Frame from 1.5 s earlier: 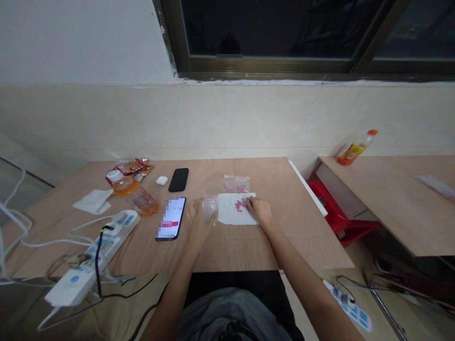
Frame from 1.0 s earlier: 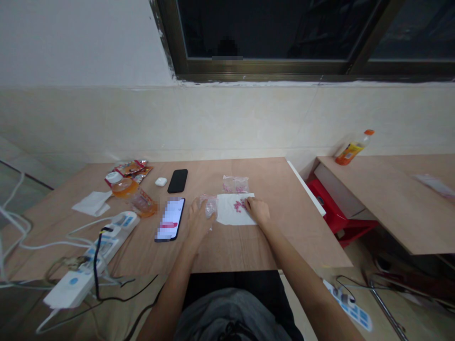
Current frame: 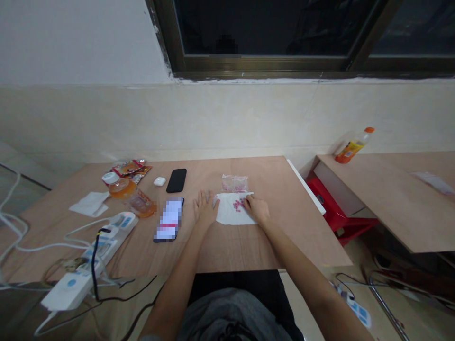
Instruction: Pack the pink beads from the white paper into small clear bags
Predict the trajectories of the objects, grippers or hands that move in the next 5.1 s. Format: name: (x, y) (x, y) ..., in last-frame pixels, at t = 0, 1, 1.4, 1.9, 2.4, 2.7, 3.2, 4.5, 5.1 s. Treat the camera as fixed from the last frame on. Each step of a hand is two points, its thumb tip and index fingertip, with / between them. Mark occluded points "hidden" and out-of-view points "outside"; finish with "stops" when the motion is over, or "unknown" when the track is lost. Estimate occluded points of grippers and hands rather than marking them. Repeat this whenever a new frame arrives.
small clear zip bag: (237, 184) (237, 184) (238, 185) (237, 206) (225, 208) (229, 207) (231, 211) (236, 217) (236, 216)
left hand: (217, 202)/(210, 192) (217, 201)/(210, 192) (223, 196)/(215, 185) (227, 199)/(226, 204) (219, 208)/(215, 212) (221, 210)/(217, 215) (223, 217)/(228, 216) (239, 218)/(239, 228) (233, 217)/(233, 227)
right hand: (244, 200)/(246, 202) (247, 188)/(248, 189) (246, 183)/(248, 186) (253, 207)/(253, 208) (256, 210)/(254, 207) (247, 204)/(247, 203) (235, 212)/(236, 220) (238, 213)/(239, 222) (243, 214)/(244, 214)

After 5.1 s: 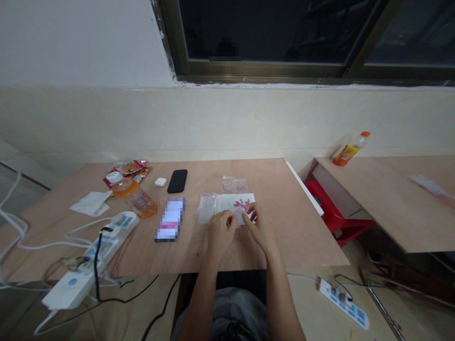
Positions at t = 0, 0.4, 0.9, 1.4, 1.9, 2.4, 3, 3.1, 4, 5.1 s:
small clear zip bag: (237, 216) (235, 213) (241, 206) (241, 210) (240, 209) (240, 207) (238, 210) (237, 211) (229, 213) (206, 201)
left hand: (234, 216)/(234, 226) (235, 218)/(238, 222) (229, 211)/(225, 203) (221, 204)/(231, 203) (219, 204)/(229, 203) (227, 208)/(232, 204) (232, 210)/(230, 205) (232, 211)/(229, 205) (226, 214)/(224, 204) (217, 212)/(211, 197)
right hand: (244, 214)/(245, 214) (237, 216)/(233, 217) (250, 207)/(242, 212) (255, 204)/(245, 208) (254, 204)/(246, 207) (254, 204)/(253, 214) (251, 205)/(251, 218) (249, 205)/(250, 218) (240, 210)/(243, 223) (252, 196)/(251, 203)

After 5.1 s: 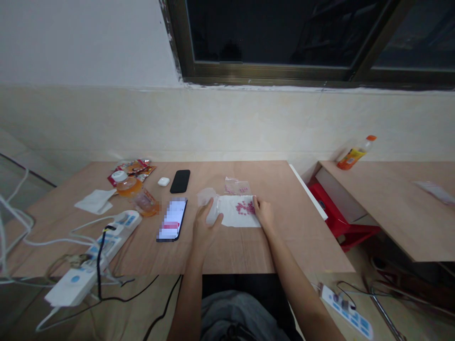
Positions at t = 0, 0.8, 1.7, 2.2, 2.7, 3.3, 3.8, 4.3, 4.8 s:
small clear zip bag: (241, 188) (241, 188) (241, 188) (241, 188) (241, 188) (241, 188) (241, 188) (241, 187) (235, 213)
left hand: (220, 213)/(213, 198) (210, 214)/(205, 211) (213, 212)/(217, 206) (209, 209)/(210, 202) (210, 211)/(211, 204) (211, 207)/(215, 204) (218, 215)/(221, 210) (216, 209)/(218, 205) (226, 209)/(230, 212)
right hand: (254, 198)/(254, 205) (249, 202)/(252, 206) (249, 202)/(251, 205) (250, 201)/(251, 203) (250, 199)/(252, 204) (251, 199)/(253, 205) (251, 194)/(253, 195) (247, 192)/(247, 193) (249, 213)/(245, 213)

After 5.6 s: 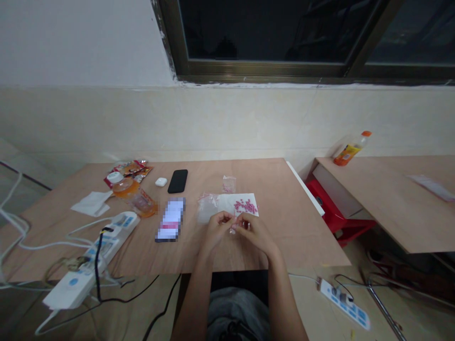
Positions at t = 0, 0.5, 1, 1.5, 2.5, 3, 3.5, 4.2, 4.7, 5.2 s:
small clear zip bag: (234, 224) (238, 227) (239, 228) (246, 218) (241, 210) (240, 213) (238, 214) (234, 215) (227, 214) (206, 206)
left hand: (238, 218)/(235, 222) (239, 219)/(239, 224) (240, 223)/(240, 227) (244, 222)/(243, 228) (222, 206)/(230, 203) (225, 207)/(232, 204) (231, 214)/(230, 206) (229, 214)/(225, 205) (222, 217)/(219, 210) (206, 212)/(204, 205)
right hand: (232, 226)/(235, 229) (239, 224)/(241, 234) (237, 228)/(240, 235) (253, 213)/(253, 222) (255, 213)/(253, 210) (250, 212)/(247, 211) (249, 213)/(245, 213) (248, 209)/(248, 219) (242, 202)/(243, 212) (243, 198)/(245, 205)

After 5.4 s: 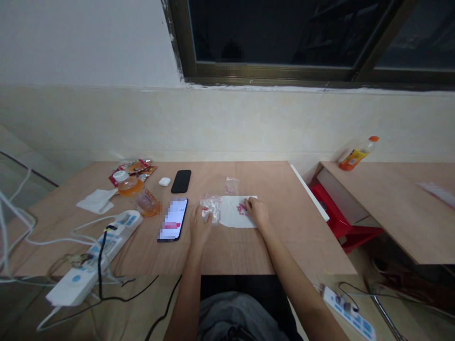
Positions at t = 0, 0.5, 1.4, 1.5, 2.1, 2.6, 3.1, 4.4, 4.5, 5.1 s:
left hand: (211, 214)/(208, 211) (220, 202)/(206, 191) (221, 203)/(216, 192) (224, 204)/(218, 194) (224, 202)/(218, 193) (224, 202)/(217, 194) (227, 199)/(220, 188) (236, 188)/(237, 186) (235, 185)/(236, 182) (222, 193)/(221, 189)
right hand: (246, 201)/(248, 207) (245, 202)/(246, 205) (243, 203)/(245, 205) (243, 203)/(244, 205) (248, 197)/(248, 202) (266, 201)/(264, 202) (265, 197)/(260, 200) (253, 207)/(246, 214) (256, 205)/(248, 212) (258, 202)/(251, 208)

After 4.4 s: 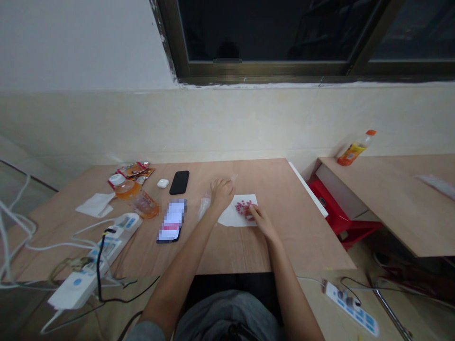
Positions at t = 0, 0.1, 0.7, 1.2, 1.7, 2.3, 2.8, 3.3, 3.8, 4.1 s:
small clear zip bag: (230, 182) (229, 180) (227, 192) (227, 205) (226, 209) (228, 211) (230, 212) (233, 212) stops
left hand: (233, 187)/(235, 186) (232, 184)/(234, 182) (219, 193)/(218, 189) (219, 208)/(215, 201) (216, 209)/(211, 207) (238, 219)/(235, 218) (237, 217)/(238, 220) (236, 216)/(237, 219) (232, 217)/(232, 213) (233, 219)/(229, 206)
right hand: (250, 205)/(245, 213) (253, 204)/(246, 211) (256, 201)/(249, 206) (238, 214)/(235, 213) (237, 218)/(237, 220) (237, 220)/(239, 223) (240, 218)/(242, 222) (245, 211)/(246, 217) (245, 215)/(243, 216) (245, 218)/(241, 215)

